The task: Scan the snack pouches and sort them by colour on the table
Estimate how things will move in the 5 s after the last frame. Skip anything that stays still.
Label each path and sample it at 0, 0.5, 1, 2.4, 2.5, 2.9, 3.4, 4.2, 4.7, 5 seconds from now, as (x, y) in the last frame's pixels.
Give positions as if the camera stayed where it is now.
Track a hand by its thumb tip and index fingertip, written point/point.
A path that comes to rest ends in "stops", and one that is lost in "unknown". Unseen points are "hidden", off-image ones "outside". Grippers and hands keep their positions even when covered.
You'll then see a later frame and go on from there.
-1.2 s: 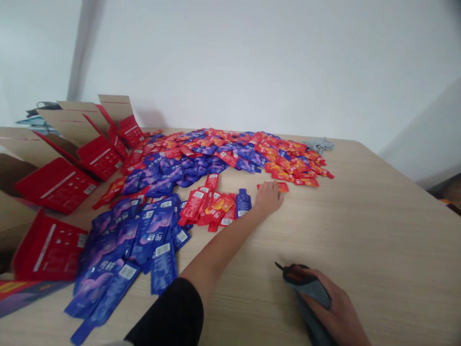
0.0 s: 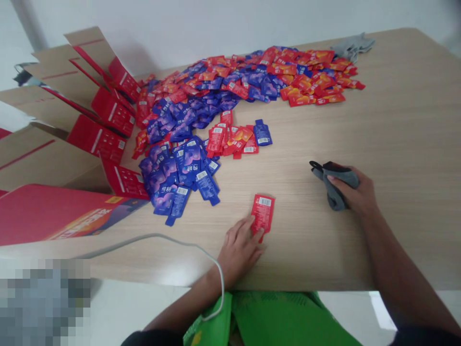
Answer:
dark sunglasses with grey cloth: (337, 184) (260, 214) (263, 173) (261, 175) (254, 211) (257, 194) (253, 231) (311, 186) (316, 187) (317, 187)
red snack pouch: (262, 213) (260, 235) (260, 214) (258, 215) (258, 235) (258, 218) (260, 203) (260, 211) stops
left hand: (261, 249)/(262, 230) (259, 261)/(268, 250) (259, 260)/(268, 250) (259, 259)/(267, 250) (258, 258)/(267, 250) (258, 259)/(267, 251) (256, 255)/(268, 246) (275, 242)/(262, 212) (263, 225)/(260, 206) (255, 222)/(252, 206)
right hand: (329, 177)/(331, 167) (265, 221)/(259, 207) (266, 182)/(261, 167) (263, 182)/(259, 167) (258, 217)/(251, 204) (259, 197)/(252, 186) (254, 238)/(246, 228) (305, 183)/(310, 169) (310, 183)/(317, 171) (310, 183)/(317, 170)

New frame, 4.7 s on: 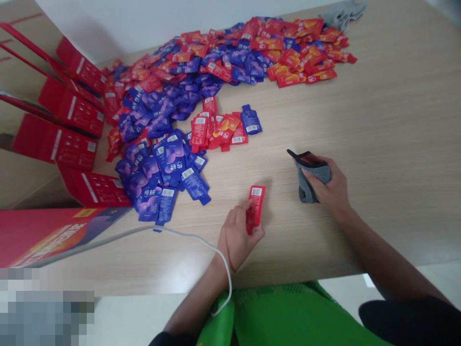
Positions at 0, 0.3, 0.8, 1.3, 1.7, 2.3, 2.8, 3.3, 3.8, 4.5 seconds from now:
dark sunglasses with grey cloth: (310, 175) (311, 176) (278, 194) (251, 170) (249, 205) (250, 211) (244, 192) (245, 178) (251, 219) (303, 177)
red snack pouch: (254, 207) (251, 204) (255, 205) (255, 206) (257, 226) (258, 232) (253, 217) (255, 208) (253, 194) (253, 202)
left hand: (258, 222)/(254, 202) (249, 219)/(244, 202) (265, 258)/(266, 242) (262, 256)/(265, 242) (263, 256)/(265, 242) (261, 253)/(264, 244) (259, 251)/(265, 244) (258, 251)/(264, 243) (257, 250)/(263, 245) (277, 229)/(261, 204)
right hand: (304, 172)/(310, 158) (304, 172)/(310, 157) (279, 202)/(274, 184) (254, 175)/(246, 163) (251, 215)/(241, 203) (251, 222)/(242, 209) (250, 200)/(238, 184) (247, 181)/(238, 171) (254, 225)/(244, 215) (296, 175)/(299, 159)

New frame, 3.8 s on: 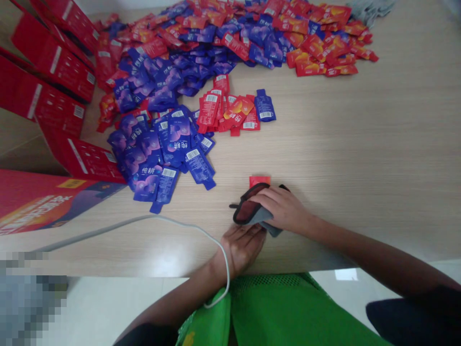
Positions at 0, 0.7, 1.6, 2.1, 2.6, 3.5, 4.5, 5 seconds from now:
dark sunglasses with grey cloth: (256, 208) (317, 169) (323, 175) (321, 178) (317, 180) (350, 163) (354, 156) (354, 159)
red snack pouch: (259, 183) (260, 191) (252, 181) (239, 120) (229, 103) stops
red snack pouch: hidden hidden hidden hidden hidden hidden (311, 104) (279, 203)
left hand: (262, 238)/(268, 234) (284, 218)/(269, 193) (244, 188)/(243, 171) (239, 124)/(225, 118) (233, 99)/(219, 94) (290, 109)/(289, 101) (317, 126)/(310, 121) (283, 234)/(278, 210)
right hand: (259, 214)/(250, 202) (311, 166)/(315, 150) (321, 168)/(321, 157) (318, 169)/(317, 159) (315, 171)/(312, 161) (351, 153)/(351, 147) (357, 149)/(353, 145) unknown

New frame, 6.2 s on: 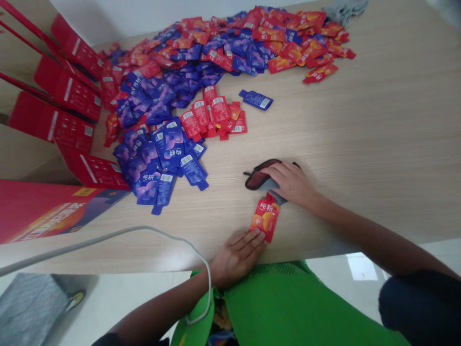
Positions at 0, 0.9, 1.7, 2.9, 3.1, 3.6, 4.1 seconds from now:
dark sunglasses with grey cloth: (267, 178) (260, 219) (255, 236) (279, 174) (319, 171) (325, 188) (325, 188)
red snack pouch: (265, 218) hidden (267, 205) (263, 214) (265, 215) (262, 218) (265, 204)
left hand: (256, 256)/(267, 244) (256, 253)/(264, 246) (256, 251)/(265, 244) (265, 250)/(270, 238) (271, 221)/(267, 205) (276, 205)/(274, 199) (257, 233)/(266, 231)
right hand: (271, 184)/(263, 171) (268, 227)/(257, 210) (259, 241)/(249, 231) (279, 180)/(277, 163) (314, 170)/(325, 153) (321, 186)/(331, 173) (320, 185)/(330, 173)

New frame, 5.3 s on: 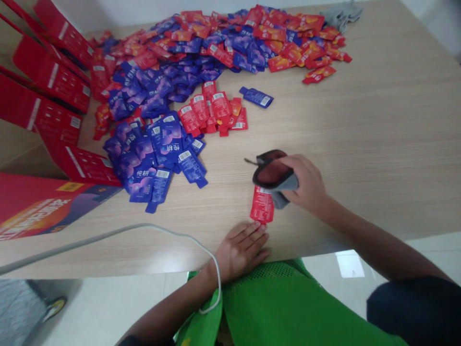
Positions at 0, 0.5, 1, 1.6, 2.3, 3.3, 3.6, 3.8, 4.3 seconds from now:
dark sunglasses with grey cloth: (274, 176) (258, 187) (252, 216) (301, 151) (314, 163) (308, 166) (308, 166) (308, 167) (327, 157)
red snack pouch: (262, 204) (261, 211) (263, 189) (263, 197) (249, 185) (190, 111) (195, 117) stops
blue snack pouch: (257, 97) (257, 97) (257, 97) (257, 97) (257, 97) (257, 97) (257, 97) (250, 95) (277, 151)
left hand: (268, 256)/(270, 239) (267, 253)/(271, 238) (266, 249)/(269, 242) (275, 230)/(269, 211) (244, 187)/(244, 171) (214, 121)/(200, 105) (271, 103)/(269, 94) (281, 105)/(275, 90) (286, 182)/(289, 168)
right hand: (274, 185)/(270, 165) (258, 195)/(252, 180) (260, 220)/(250, 209) (295, 150)/(302, 134) (310, 156)/(313, 145) (305, 157)/(305, 149) (305, 157)/(304, 149) (305, 158)/(304, 149) (325, 147)/(328, 141)

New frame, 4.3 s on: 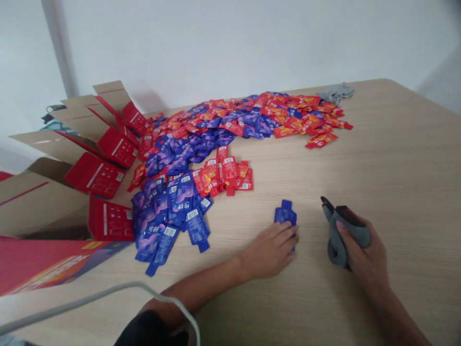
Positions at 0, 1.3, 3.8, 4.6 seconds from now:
dark sunglasses with grey cloth: (344, 235) (264, 287) (254, 316) (256, 321)
blue snack pouch: (285, 218) (275, 323) (269, 263) (268, 268)
left hand: (296, 259)/(300, 241) outside/(275, 342) outside/(278, 343) outside
right hand: (337, 224)/(343, 213) (265, 298)/(256, 281) (263, 328)/(250, 309) (262, 329)/(248, 308)

